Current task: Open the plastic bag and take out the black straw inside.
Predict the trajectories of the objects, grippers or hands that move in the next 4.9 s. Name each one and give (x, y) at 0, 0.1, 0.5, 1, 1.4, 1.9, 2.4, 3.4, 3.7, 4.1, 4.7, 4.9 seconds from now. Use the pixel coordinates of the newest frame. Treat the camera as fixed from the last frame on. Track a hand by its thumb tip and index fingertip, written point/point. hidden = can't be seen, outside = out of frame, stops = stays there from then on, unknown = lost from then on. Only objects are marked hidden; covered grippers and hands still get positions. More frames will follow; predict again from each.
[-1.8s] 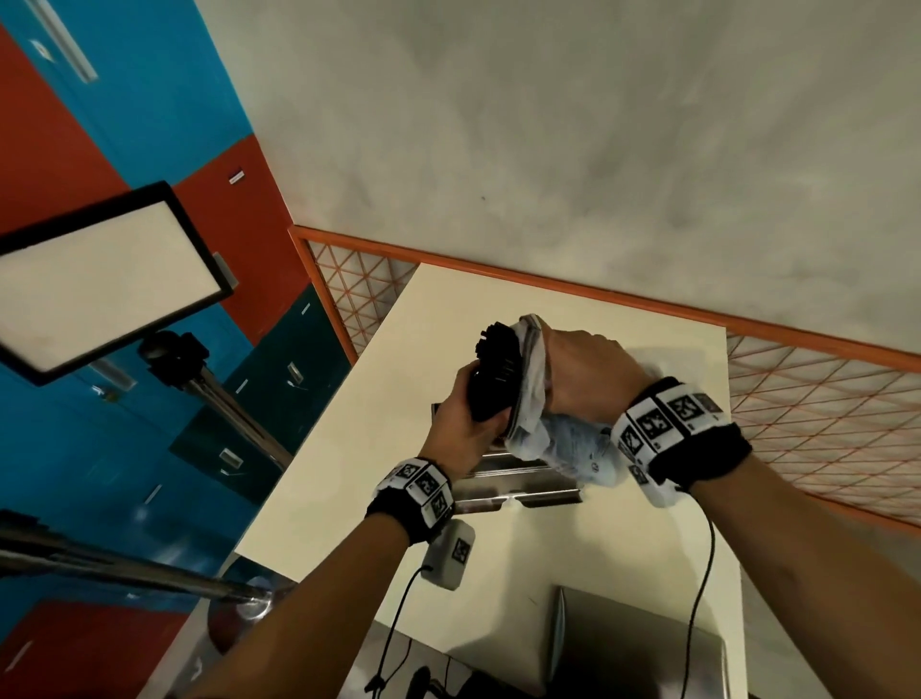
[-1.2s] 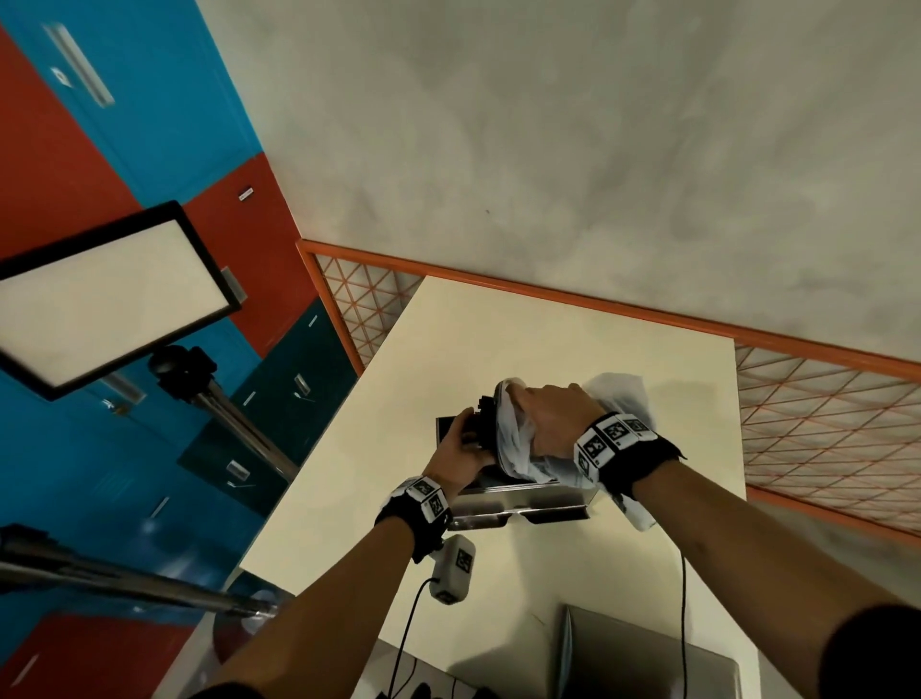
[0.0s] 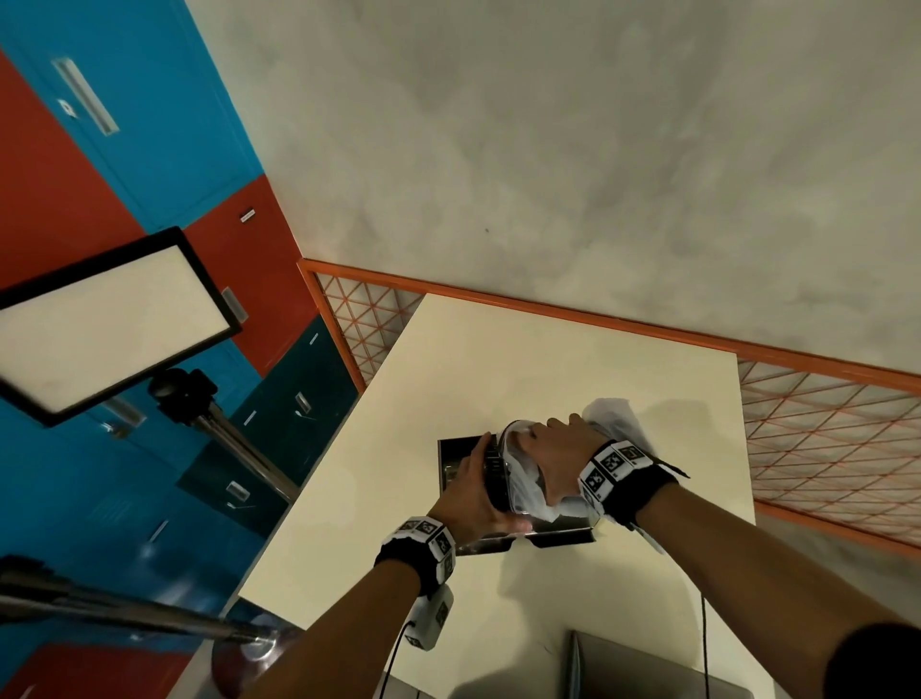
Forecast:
translucent plastic zip bag: (554, 468) (554, 467) (557, 466) (564, 452) (554, 454) (522, 451) (524, 439) (527, 446) (535, 444) (535, 446) (529, 447) (527, 442)
large bundle of black straws: (498, 473) (498, 473) (495, 470) (505, 458) (544, 463) (517, 463) (519, 454) (521, 464) stops
left hand: (536, 527)/(488, 432) (534, 523)/(487, 432) (531, 516)/(504, 437) (532, 482)/(514, 459) (523, 480)/(521, 460) (476, 429)/(496, 434) (475, 426)/(495, 427) (480, 433)/(498, 438) (486, 431)/(498, 441) (489, 436)/(501, 444) (490, 434)/(494, 459) (486, 433)/(490, 456)
right hand: (552, 505)/(519, 445) (550, 497)/(519, 443) (542, 501)/(515, 451) (527, 470)/(519, 446) (586, 422)/(605, 397) (558, 400)/(555, 383) (563, 386)/(555, 376) (571, 387)/(560, 405) (579, 381)/(579, 410) (560, 386)/(554, 396) (573, 420)/(559, 407) (567, 410)/(552, 400)

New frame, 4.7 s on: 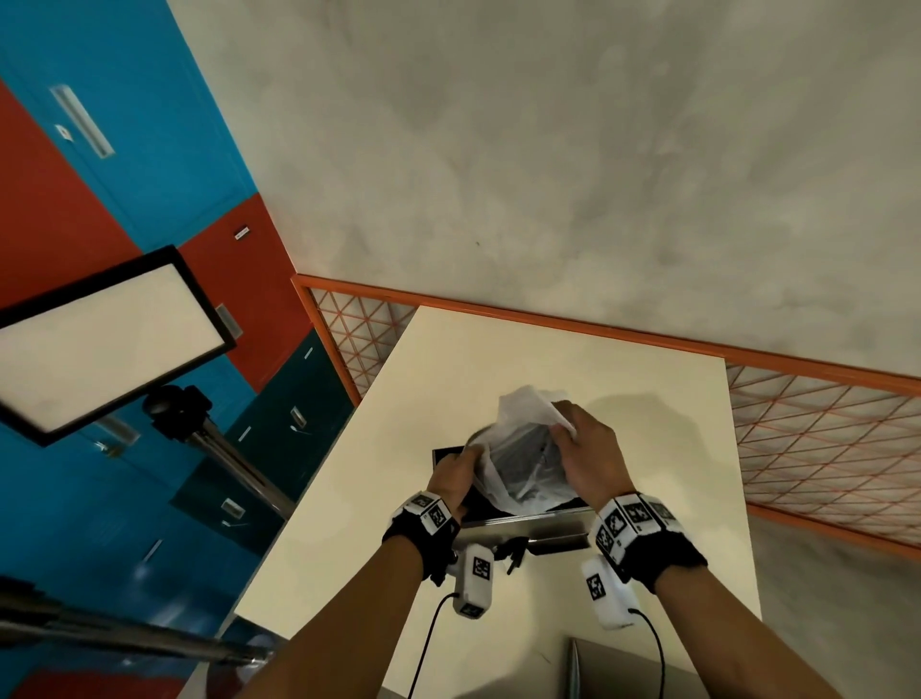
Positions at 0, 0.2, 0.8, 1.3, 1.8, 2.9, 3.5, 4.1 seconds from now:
translucent plastic zip bag: (521, 454) (518, 449) (532, 459) (516, 442) (513, 434) (514, 444) (534, 436) (474, 433)
large bundle of black straws: (515, 474) (513, 474) (520, 477) (512, 480) (513, 484) (510, 488) (520, 492) (502, 496)
left hand: (483, 443)/(487, 468) (478, 442)/(483, 465) (491, 442)/(490, 478) (471, 441)/(475, 456) (468, 438)/(474, 457) (517, 509)/(489, 456) (507, 501)/(490, 479) (503, 480)/(510, 448)
right hand: (561, 426)/(548, 414) (556, 416)/(541, 407) (547, 457)/(569, 418) (550, 421)/(543, 401) (546, 403)/(539, 387) (530, 450)/(528, 413) (541, 444)/(567, 410) (493, 465)/(498, 428)

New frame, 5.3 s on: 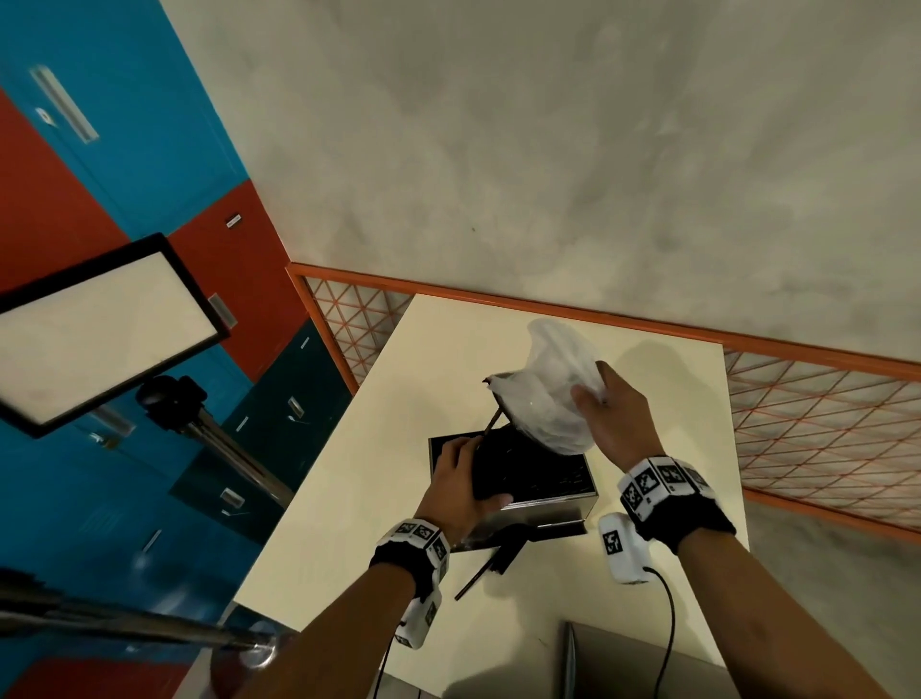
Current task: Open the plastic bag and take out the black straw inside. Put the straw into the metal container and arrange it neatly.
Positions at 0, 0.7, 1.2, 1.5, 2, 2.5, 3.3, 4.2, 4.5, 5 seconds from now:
translucent plastic zip bag: (550, 392) (578, 364) (496, 397) (415, 446) (323, 561) (345, 569) (371, 569) (351, 536) stops
rectangular metal container: (517, 500) (517, 500) (517, 500) (517, 500) (517, 500) (517, 500) (517, 500) (514, 493) (514, 486) (513, 476)
left hand: (508, 497)/(480, 437) (526, 497)/(483, 434) (468, 430)/(471, 421) (374, 455)/(384, 449) (290, 545)/(290, 525) (295, 598)/(311, 568) (348, 581)/(347, 551) (505, 519)/(473, 426) (507, 502)/(470, 423) (502, 486)/(466, 420)
right hand: (580, 386)/(586, 366) (614, 361)/(609, 355) (535, 368)/(522, 375) (439, 427)/(437, 437) (345, 554)/(319, 543) (406, 556)/(394, 543) (396, 592)/(389, 560) (520, 569)/(520, 579) (512, 540)/(513, 559) (500, 523)/(497, 536)

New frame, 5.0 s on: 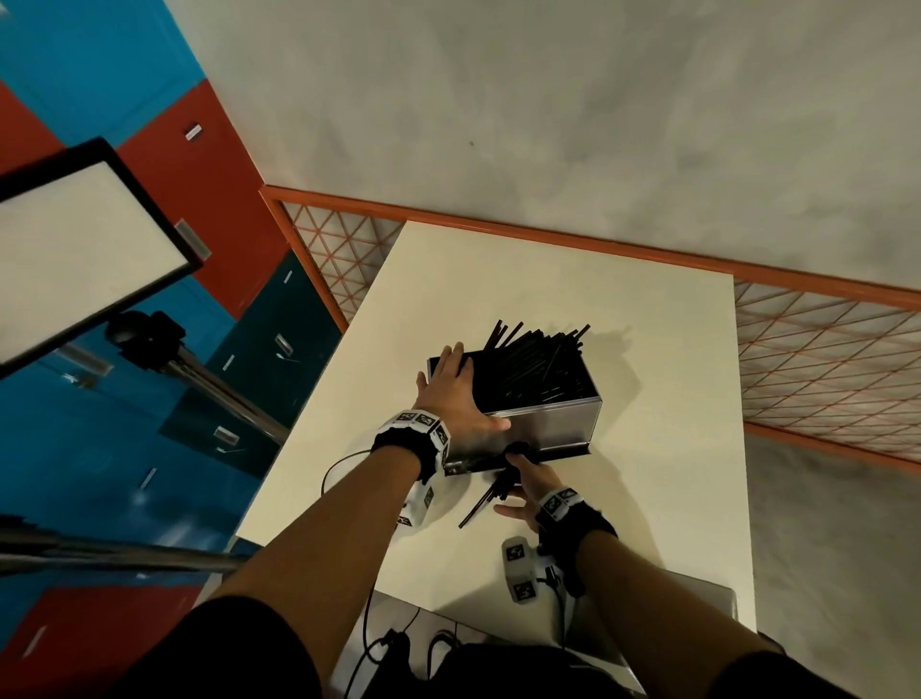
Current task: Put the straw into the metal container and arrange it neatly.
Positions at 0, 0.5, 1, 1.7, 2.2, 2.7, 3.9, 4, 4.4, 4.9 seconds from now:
small bunch of black straws: (501, 483) (498, 485) (501, 489) (498, 497) (497, 512) (504, 511) (521, 536) (531, 542) (552, 544) (596, 535)
rectangular metal container: (518, 412) (518, 409) (517, 410) (519, 411) (517, 412) (519, 419) (517, 427) stops
left hand: (507, 423)/(467, 355) (506, 421)/(468, 352) (507, 423)/(468, 355) (507, 423)/(469, 356) (507, 427)/(471, 359) (510, 435)/(471, 368) (510, 451)/(474, 379) (510, 452)/(475, 378) (529, 460)/(502, 385) (584, 533)/(573, 511)
right hand: (503, 458)/(500, 470) (501, 462)/(494, 471) (506, 467)/(499, 474) (494, 486)/(493, 485) (488, 511)/(484, 518) (481, 503)/(489, 507) (510, 592)/(505, 604) (521, 598)/(515, 612) (552, 598)/(556, 613) (608, 521)/(608, 512)

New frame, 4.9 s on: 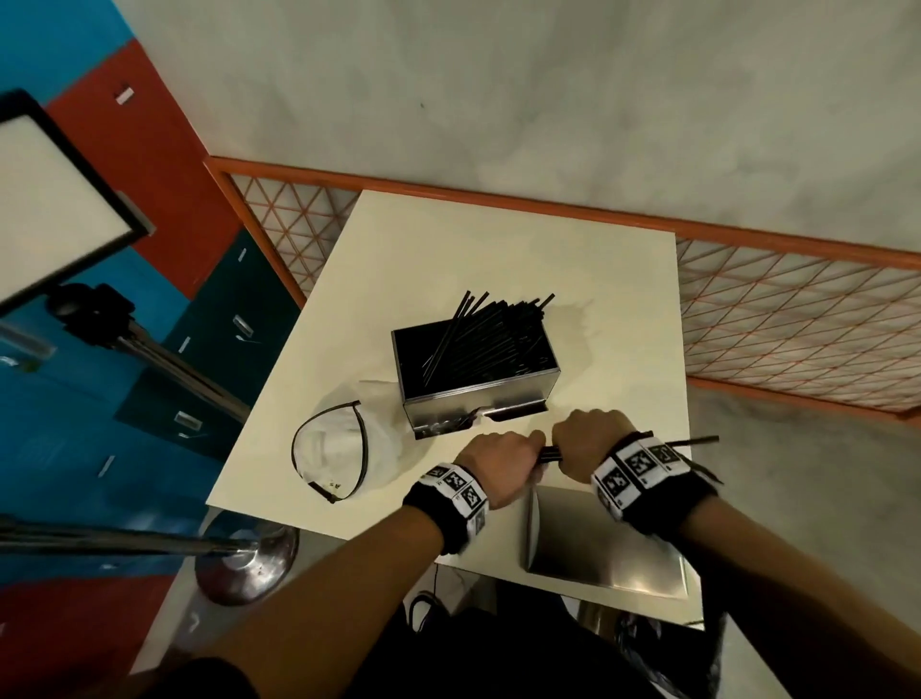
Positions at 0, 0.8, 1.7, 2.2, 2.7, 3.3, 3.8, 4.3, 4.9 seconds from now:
small bunch of black straws: (550, 454) (486, 264) hidden hidden hidden hidden hidden hidden hidden
left hand: (542, 460)/(532, 444) (484, 294)/(477, 297) (492, 355)/(475, 342) (475, 356)/(432, 305) (498, 381)/(463, 317) (513, 375)/(480, 315) (506, 373)/(497, 321) (463, 383)/(472, 317) (467, 377)/(459, 318)
right hand: (562, 447)/(563, 441) (593, 212)/(586, 252) (537, 282)/(531, 265) (546, 284)/(548, 272) (521, 303)/(518, 297) (524, 312)/(521, 312) (531, 305)/(527, 305) (530, 294)/(527, 292) (535, 312)/(525, 315)

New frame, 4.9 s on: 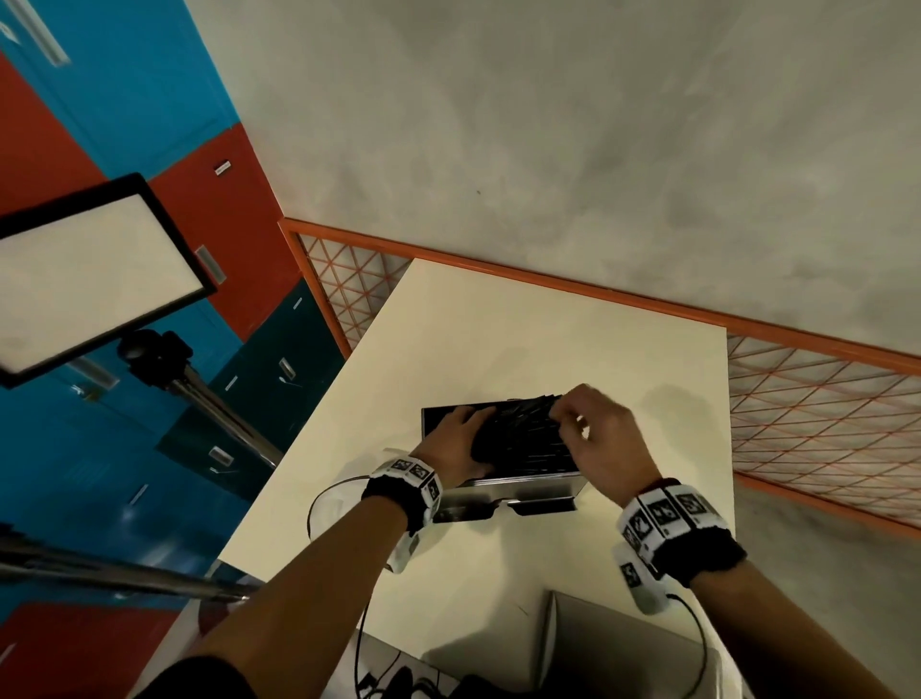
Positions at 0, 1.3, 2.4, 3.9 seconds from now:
left hand: (492, 468)/(491, 404) (479, 453)/(481, 405) stops
right hand: (568, 419)/(557, 420) (555, 489)/(549, 466) (548, 501)/(552, 486) (547, 487)/(544, 476)

